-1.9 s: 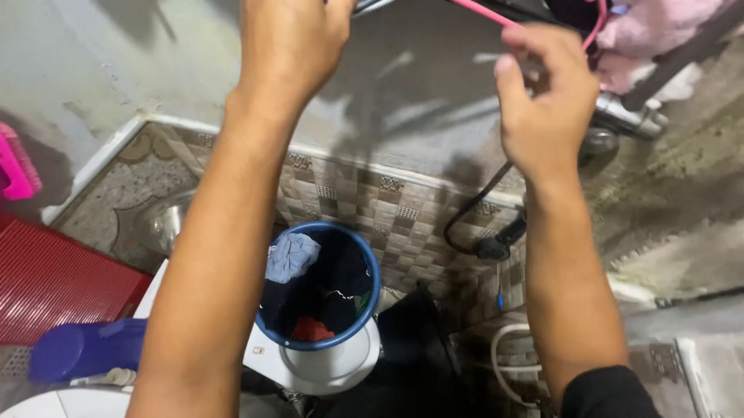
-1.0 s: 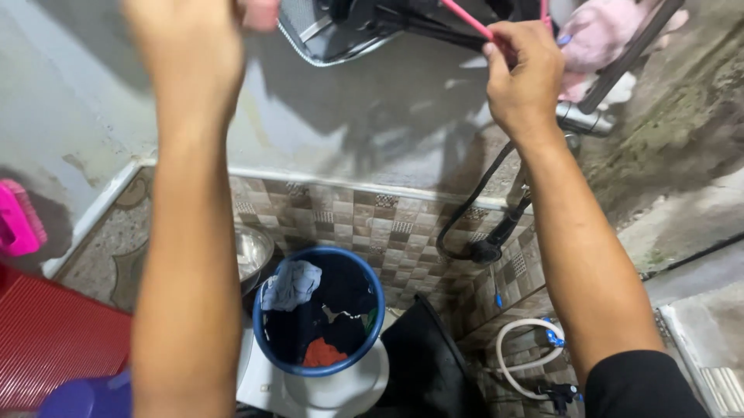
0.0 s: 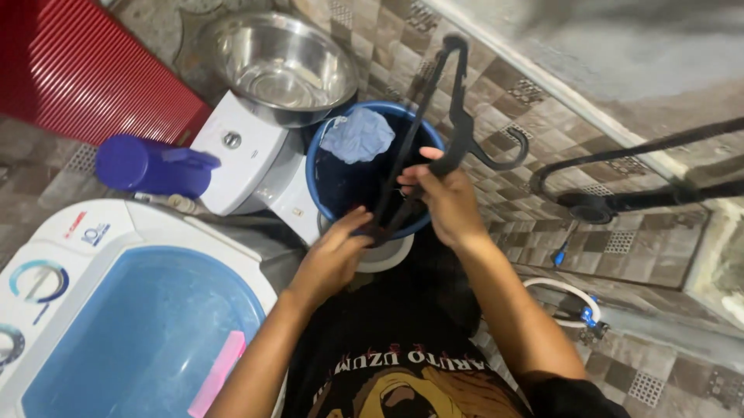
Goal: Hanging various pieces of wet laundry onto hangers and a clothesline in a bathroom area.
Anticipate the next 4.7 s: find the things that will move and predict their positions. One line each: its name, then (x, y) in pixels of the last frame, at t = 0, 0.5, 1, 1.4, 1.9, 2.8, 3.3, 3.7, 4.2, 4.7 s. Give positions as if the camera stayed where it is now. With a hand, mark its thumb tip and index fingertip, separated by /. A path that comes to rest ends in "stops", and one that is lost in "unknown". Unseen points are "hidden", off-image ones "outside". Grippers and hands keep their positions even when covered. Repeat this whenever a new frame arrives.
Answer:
black plastic hanger: (448, 145) (456, 159) (474, 189) (437, 180) (453, 139) (467, 163) (444, 141) (473, 131) (475, 165) (464, 152)
dark shorts with white pockets: (343, 186) (343, 186) (336, 186) (363, 189) (399, 193) (387, 211) (408, 214) (407, 198) (383, 200) (410, 212)
left hand: (354, 243)/(361, 236) (359, 223)/(357, 212) (343, 196)/(328, 193) (378, 187)/(372, 179) (397, 216)/(389, 211) (364, 177)/(393, 178) (364, 194)/(354, 170) (359, 192)/(372, 172) (384, 169)/(392, 144) (402, 205)/(384, 177)
right hand: (422, 170)/(422, 149) (451, 198)/(451, 182) (472, 223)/(470, 211) (434, 208)/(433, 202) (437, 189)/(430, 175) (433, 195)/(428, 182) (467, 169)/(442, 167) (455, 162)/(452, 151) (413, 215)/(430, 194) (432, 172)/(431, 172)

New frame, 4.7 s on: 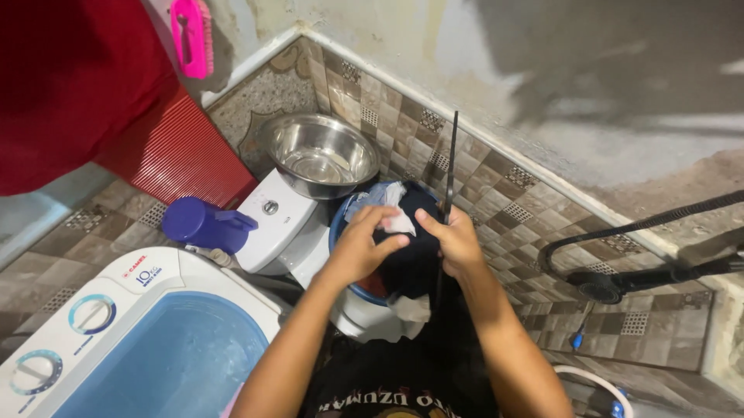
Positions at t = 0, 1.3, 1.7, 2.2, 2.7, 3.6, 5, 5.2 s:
black plastic hanger: (449, 197) (432, 194) (457, 196) (437, 185) (457, 193) (404, 213) (429, 198) (410, 211)
dark shorts with white pockets: (409, 253) (401, 256) (398, 259) (394, 223) (400, 224) (374, 249) (384, 244) (384, 246)
left hand: (395, 235)/(383, 212) (381, 265)/(385, 238) (363, 233)/(361, 227) (380, 238)/(383, 232) (386, 252)/(390, 227) (360, 195)/(363, 191) (350, 191)/(355, 187) (360, 195)/(365, 189)
right hand: (423, 212)/(422, 213) (412, 218)/(415, 224) (434, 213)/(438, 217) (427, 198)/(429, 215) (442, 204)/(448, 209) (397, 247)/(411, 242) (409, 221)/(413, 218) (395, 225)/(400, 218)

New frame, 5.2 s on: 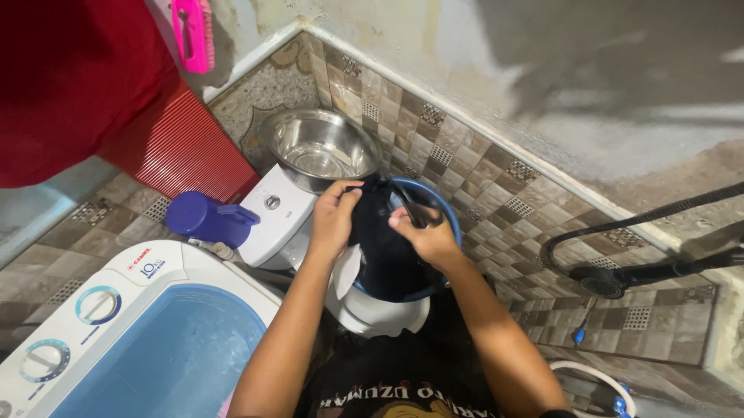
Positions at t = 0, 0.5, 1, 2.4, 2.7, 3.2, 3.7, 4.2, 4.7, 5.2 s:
black plastic hanger: (407, 207) (440, 179) (447, 186) (500, 178) (501, 179) (492, 175) (502, 182) (466, 182) (469, 160) (454, 160)
dark shorts with white pockets: (381, 242) (377, 231) (377, 220) (412, 231) (386, 220) (414, 228) (406, 227) (412, 229) (402, 203) (417, 231)
left hand: (356, 191)/(362, 185) (324, 197)/(315, 182) (358, 190)/(352, 171) (370, 214)/(363, 211) (300, 201)/(300, 194) (404, 251)/(391, 217) (375, 224)/(374, 217) (404, 268)/(405, 269) (389, 224)/(396, 209) (423, 230)/(413, 191)
right hand: (392, 221)/(397, 214) (438, 189)/(437, 195) (432, 208)/(433, 199) (471, 207)/(478, 186) (470, 214)/(480, 198) (452, 207)/(466, 194) (463, 204)/(475, 193) (433, 209)/(443, 197) (430, 200)/(442, 186) (435, 207)/(438, 199)

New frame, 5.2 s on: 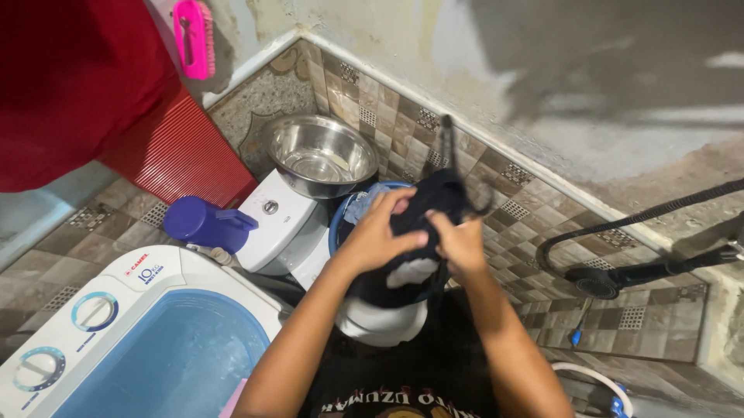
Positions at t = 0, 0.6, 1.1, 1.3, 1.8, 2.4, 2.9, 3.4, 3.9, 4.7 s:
black plastic hanger: (449, 168) (497, 193) (470, 175) (473, 173) (394, 211) (399, 213) (406, 194) (414, 203) (413, 216) (420, 203)
dark shorts with white pockets: (413, 238) (399, 228) (378, 237) (373, 235) (360, 205) (387, 240) (406, 233) (405, 244) (416, 246) (372, 228)
left hand: (419, 236)/(409, 198) (327, 173)/(328, 165) (379, 178)/(378, 170) (387, 170)/(378, 163) (325, 141)/(317, 140) (290, 147)/(281, 146) (360, 175)/(350, 140) (378, 188)/(377, 175) (355, 193)/(355, 178) (420, 259)/(404, 242)
right hand: (430, 214)/(433, 206) (481, 218)/(479, 200) (456, 214)/(454, 190) (445, 223)/(445, 202) (389, 244)/(382, 243) (435, 237)/(447, 248) (432, 215)/(430, 230) (434, 212)/(430, 228) (440, 230)/(435, 240) (441, 216)/(426, 231)

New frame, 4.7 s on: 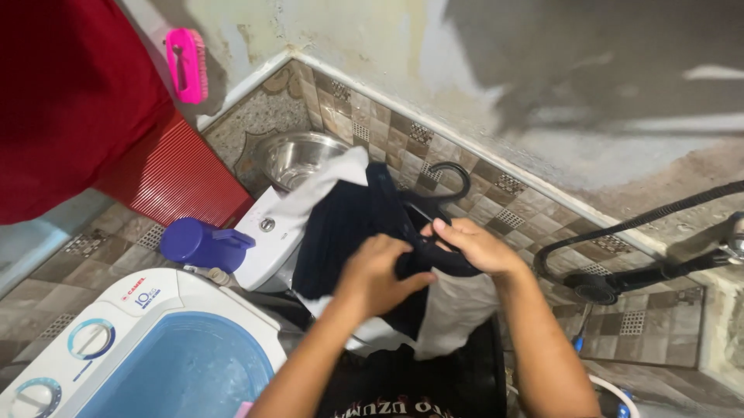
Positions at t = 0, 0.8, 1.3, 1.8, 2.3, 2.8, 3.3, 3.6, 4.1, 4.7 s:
black plastic hanger: (418, 212) (401, 230) (408, 235) (402, 219) (392, 235) (392, 190) (323, 174) (280, 177) (163, 107) outside
dark shorts with white pockets: (372, 238) (403, 268) (413, 281) (401, 261) (391, 282) (349, 223) (327, 243) (276, 257) (245, 230) (119, 114)
left hand: (420, 267)/(404, 251) (391, 208)/(395, 198) (401, 249)/(397, 247) (387, 235)/(388, 228) (395, 220)/(385, 204) (403, 285)/(379, 261) (269, 271)/(253, 256) (180, 273)/(172, 266) (54, 237)/(48, 234) outside
right hand: (439, 224)/(425, 239) (427, 250)/(414, 232) (414, 255)/(408, 238) (422, 238)/(411, 232) (400, 252)/(397, 245) (399, 214)/(385, 215) (327, 202)/(314, 187) (307, 192)/(292, 179) (330, 130)/(349, 88) (174, 36)/outside

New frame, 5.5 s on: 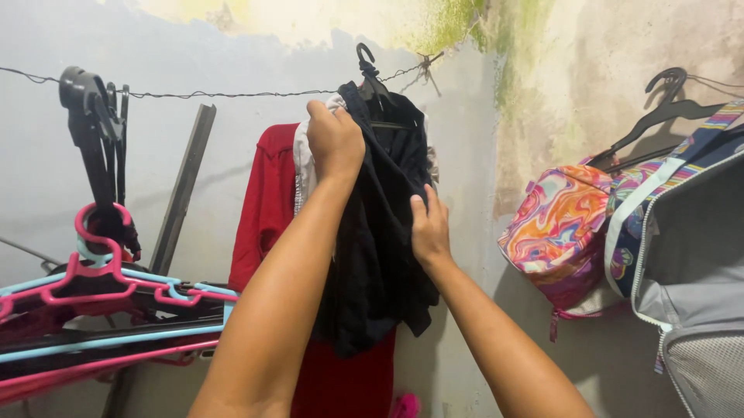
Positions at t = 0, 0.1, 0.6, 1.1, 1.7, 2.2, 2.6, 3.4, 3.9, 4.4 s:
black plastic hanger: (377, 99) (374, 96) (363, 94) (361, 95) (372, 95) (378, 106) (381, 121) hidden hidden hidden
dark shorts with white pockets: (378, 232) (378, 226) (369, 224) (369, 215) (381, 222) (387, 213) (397, 226) (397, 226) hidden hidden
left hand: (338, 108)/(326, 112) (338, 105)/(326, 109) (327, 97)/(315, 100) (330, 94)/(318, 98) (340, 95)/(329, 91) (349, 112)/(334, 106) (374, 187)/(367, 151) outside outside outside
right hand: (418, 198)/(429, 185) (409, 194)/(424, 180) (398, 182)/(410, 164) (393, 180)/(403, 163) (391, 175)/(396, 161) (395, 178)/(402, 161) (408, 214)/(418, 194) outside outside outside

